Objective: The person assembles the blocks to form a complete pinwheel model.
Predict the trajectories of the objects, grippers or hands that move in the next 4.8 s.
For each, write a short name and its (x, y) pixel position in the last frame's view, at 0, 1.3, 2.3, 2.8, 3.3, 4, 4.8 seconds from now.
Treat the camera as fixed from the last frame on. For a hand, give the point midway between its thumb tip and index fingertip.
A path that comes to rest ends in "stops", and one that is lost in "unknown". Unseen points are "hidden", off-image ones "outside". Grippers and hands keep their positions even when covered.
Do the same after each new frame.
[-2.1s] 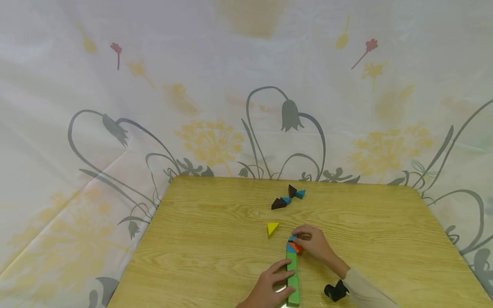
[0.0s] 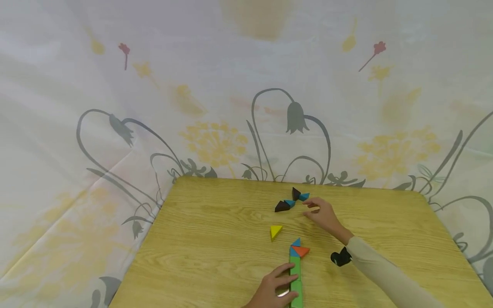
dark brown triangle block: (281, 206) (281, 205) (282, 208) (281, 206) (280, 207) (286, 206) (291, 210)
right hand: (304, 208) (281, 203) (281, 209) (277, 207) (277, 206) (283, 206) (287, 209)

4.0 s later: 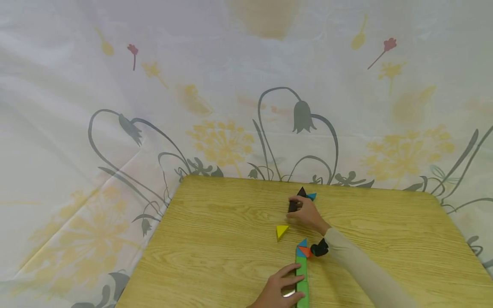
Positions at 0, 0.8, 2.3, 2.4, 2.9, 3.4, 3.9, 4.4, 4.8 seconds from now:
dark brown triangle block: (293, 206) (297, 210) (301, 224) (301, 225) (299, 231) stops
right hand: (289, 206) (294, 209) (296, 222) (297, 223) (296, 228) stops

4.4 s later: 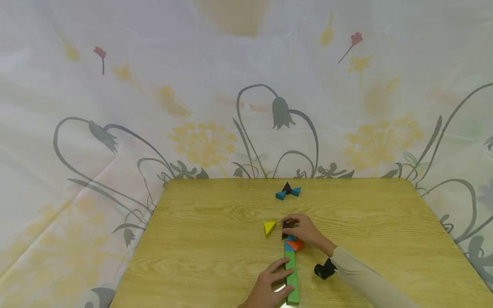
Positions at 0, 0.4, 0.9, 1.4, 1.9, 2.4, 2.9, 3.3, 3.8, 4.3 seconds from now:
right hand: (283, 225) (285, 226) (286, 227) (286, 228) (287, 228) (289, 230) (289, 231) stops

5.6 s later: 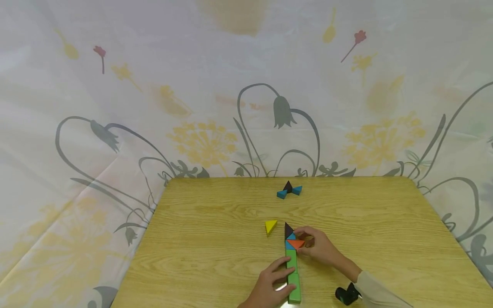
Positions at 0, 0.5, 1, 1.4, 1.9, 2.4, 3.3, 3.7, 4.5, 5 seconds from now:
small blue triangle block: (297, 191) (297, 191) (297, 191) (297, 191) (297, 191) (297, 191) (298, 194) (299, 196) (295, 203) (288, 209)
right hand: (295, 240) (295, 240) (295, 239) (300, 223) (301, 206) (302, 193) (301, 191) (302, 193) (297, 199) (289, 206)

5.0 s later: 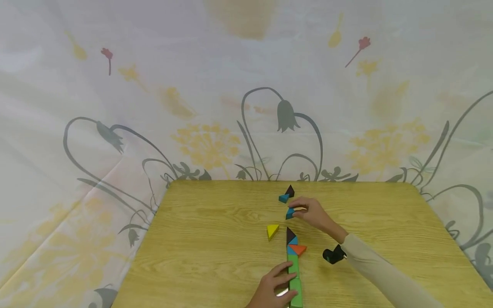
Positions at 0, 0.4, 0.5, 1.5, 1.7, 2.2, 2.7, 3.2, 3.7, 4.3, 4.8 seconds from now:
small blue triangle block: (290, 213) (286, 219) (286, 220) (281, 232) (280, 234) (276, 238) (276, 236) (280, 236) stops
right hand: (291, 210) (288, 215) (286, 217) (281, 228) (280, 230) (278, 236) (278, 233) (281, 232) (276, 234) stops

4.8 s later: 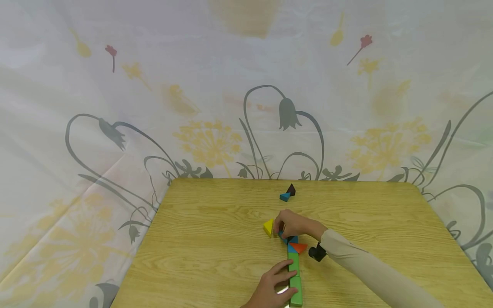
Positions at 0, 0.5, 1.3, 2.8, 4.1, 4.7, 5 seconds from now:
yellow triangle block: (268, 226) (268, 226) (269, 226) (262, 228) (269, 232) (272, 235) (274, 236)
right hand: (280, 234) (280, 234) (270, 223) (264, 228) (270, 231) (272, 233) (273, 234)

